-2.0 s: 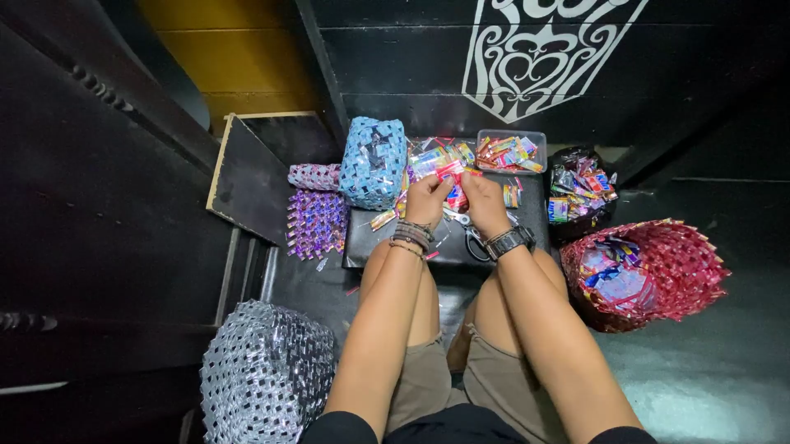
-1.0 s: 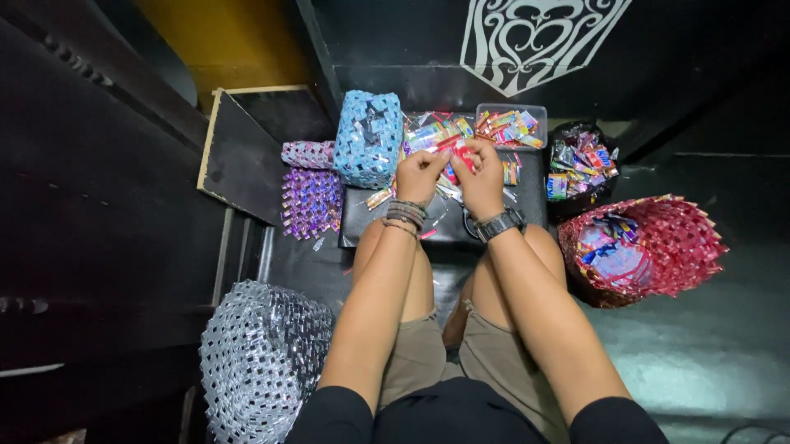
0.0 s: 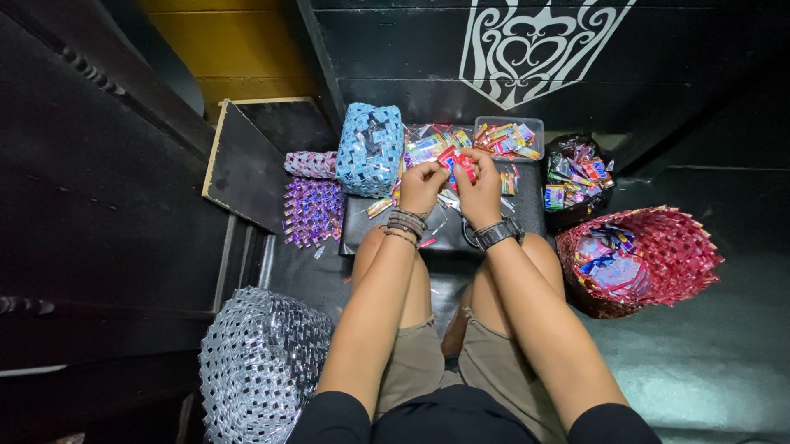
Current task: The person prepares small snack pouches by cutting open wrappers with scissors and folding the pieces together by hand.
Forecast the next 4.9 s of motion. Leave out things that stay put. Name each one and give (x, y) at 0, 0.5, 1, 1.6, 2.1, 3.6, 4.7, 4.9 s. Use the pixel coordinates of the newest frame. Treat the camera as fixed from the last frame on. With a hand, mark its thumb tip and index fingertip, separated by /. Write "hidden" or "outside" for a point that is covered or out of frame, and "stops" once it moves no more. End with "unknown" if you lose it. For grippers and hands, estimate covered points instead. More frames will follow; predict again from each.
red snack wrapper with blue logo: (456, 163) (452, 163) (450, 164) (441, 162) (441, 163) (446, 172) (424, 165) (424, 168)
left hand: (446, 171)/(448, 172) (447, 172)/(445, 170) (446, 170)/(445, 174) (438, 168)/(436, 165) (433, 169)/(428, 165) (446, 162)/(447, 182) (444, 158)/(445, 174) (437, 158)/(434, 176)
right hand: (461, 165)/(467, 150) (458, 167)/(460, 150) (459, 168)/(462, 151) (457, 170)/(456, 153) (458, 171)/(458, 154) (438, 189)/(438, 192) (470, 204)/(478, 200) (473, 227)/(485, 210)

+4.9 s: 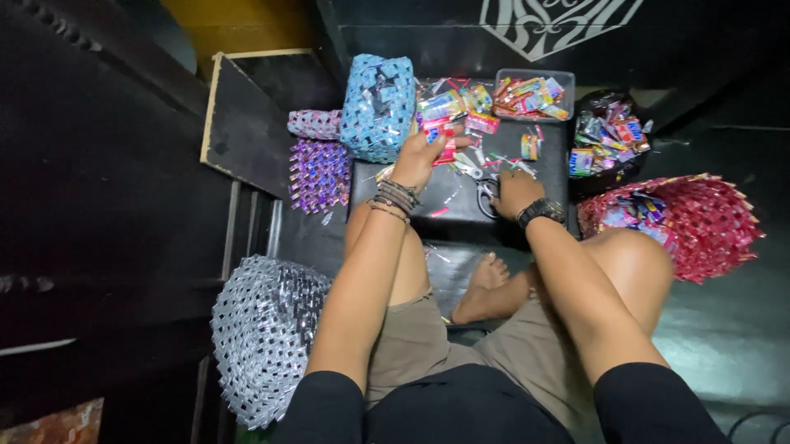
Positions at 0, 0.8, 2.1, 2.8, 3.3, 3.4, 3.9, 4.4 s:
left hand: (454, 128)/(450, 148) (445, 152)/(446, 163) (440, 154)/(446, 163) (440, 155)/(444, 165) (439, 155)/(441, 168) (439, 155)/(441, 168) (441, 158)/(448, 168) (448, 162)/(454, 172)
right hand: (490, 198)/(504, 180) (480, 184)/(490, 162) (483, 195)/(479, 163) stops

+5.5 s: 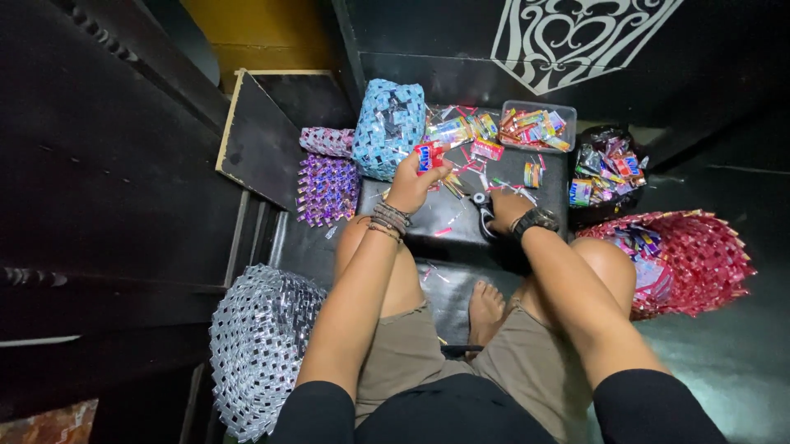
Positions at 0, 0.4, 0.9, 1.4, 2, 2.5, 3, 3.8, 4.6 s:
red snack wrapper with blue logo: (428, 157) (433, 151) (464, 151) (466, 156) (478, 162) (467, 148) (478, 141) (462, 176) (448, 174)
left hand: (448, 166)/(449, 153) (423, 133)/(441, 125) (461, 140)/(473, 127) (447, 142)/(474, 135) (455, 147)/(457, 145) (458, 154)/(452, 154) (481, 157)/(479, 159) (476, 167)/(474, 174) (454, 179)/(455, 188)
right hand: (488, 228)/(495, 199) (480, 220)/(492, 204) (475, 151)/(476, 142) (483, 148)/(482, 141) (491, 155)/(490, 168) (506, 143)/(501, 145) (487, 153)/(480, 156) (488, 218)/(501, 201) (487, 223)/(492, 208)

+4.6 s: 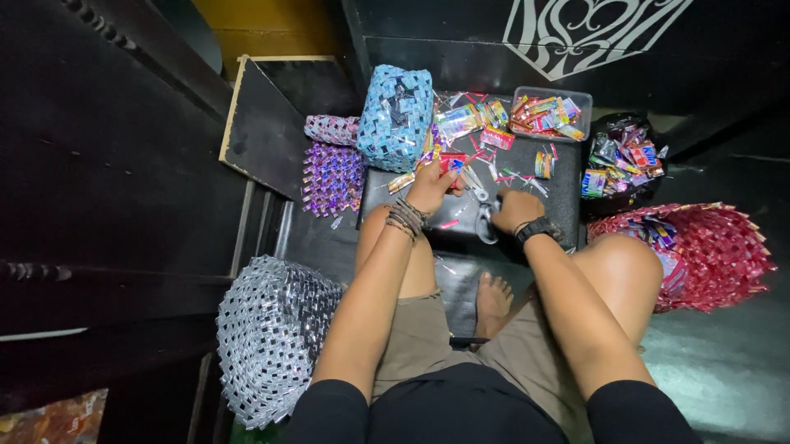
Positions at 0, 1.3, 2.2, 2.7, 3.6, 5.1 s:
black-handled scissors: (484, 205) (513, 180) (509, 199) (508, 200) (509, 199) (514, 180)
right hand: (493, 214)/(498, 198) (508, 196)/(509, 168) (503, 214)/(498, 183) (502, 217)/(498, 187) (503, 217)/(498, 187) (510, 195)/(530, 177)

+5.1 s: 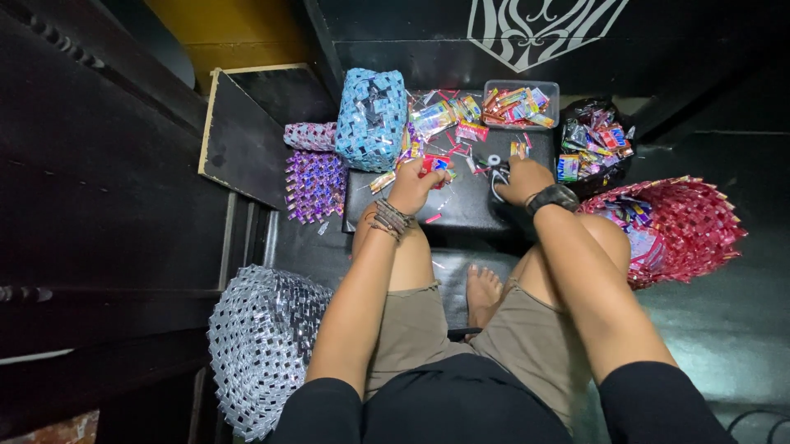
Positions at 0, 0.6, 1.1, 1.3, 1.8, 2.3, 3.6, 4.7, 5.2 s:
red snack wrapper with blue logo: (437, 166) (439, 160) (453, 163) (453, 160) (461, 162) (481, 155) (467, 167) (461, 186) (467, 179)
black-handled scissors: (495, 171) (479, 187) (490, 200) stops
left hand: (447, 171)/(449, 174) (451, 179)/(444, 164) (463, 186)/(454, 166) (461, 176)/(461, 155) (463, 173)/(471, 157) (461, 167)/(466, 159) (463, 176)/(466, 176) (453, 178)/(458, 181) (463, 176)/(466, 182)
right hand: (493, 187)/(511, 168) (478, 198)/(489, 176) (477, 158)/(472, 147) (474, 165)/(468, 154) (475, 167)/(473, 154) (481, 158)/(477, 165) (474, 170)/(473, 158) (467, 179)/(458, 181) (472, 176)/(466, 173)

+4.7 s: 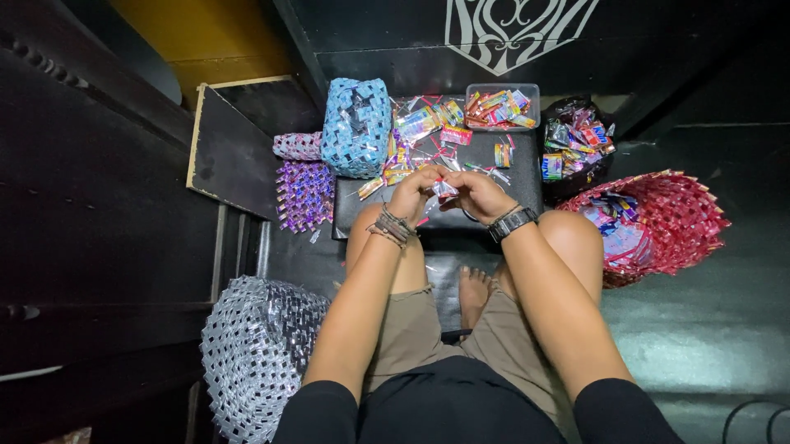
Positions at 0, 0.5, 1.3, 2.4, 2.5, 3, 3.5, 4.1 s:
red snack wrapper with blue logo: (443, 187) (447, 180) (448, 169) (437, 177) stops
left hand: (434, 180)/(440, 183) (443, 178)/(446, 184) (445, 177)/(441, 163) (424, 169)/(431, 166) (425, 165)/(429, 167) (430, 172)/(436, 170) (431, 172)/(436, 173) (433, 171)/(430, 168)
right hand: (448, 181)/(439, 183) (453, 177)/(447, 175) (453, 173)/(451, 168) (446, 172)/(446, 180) (448, 168)/(446, 176) stops

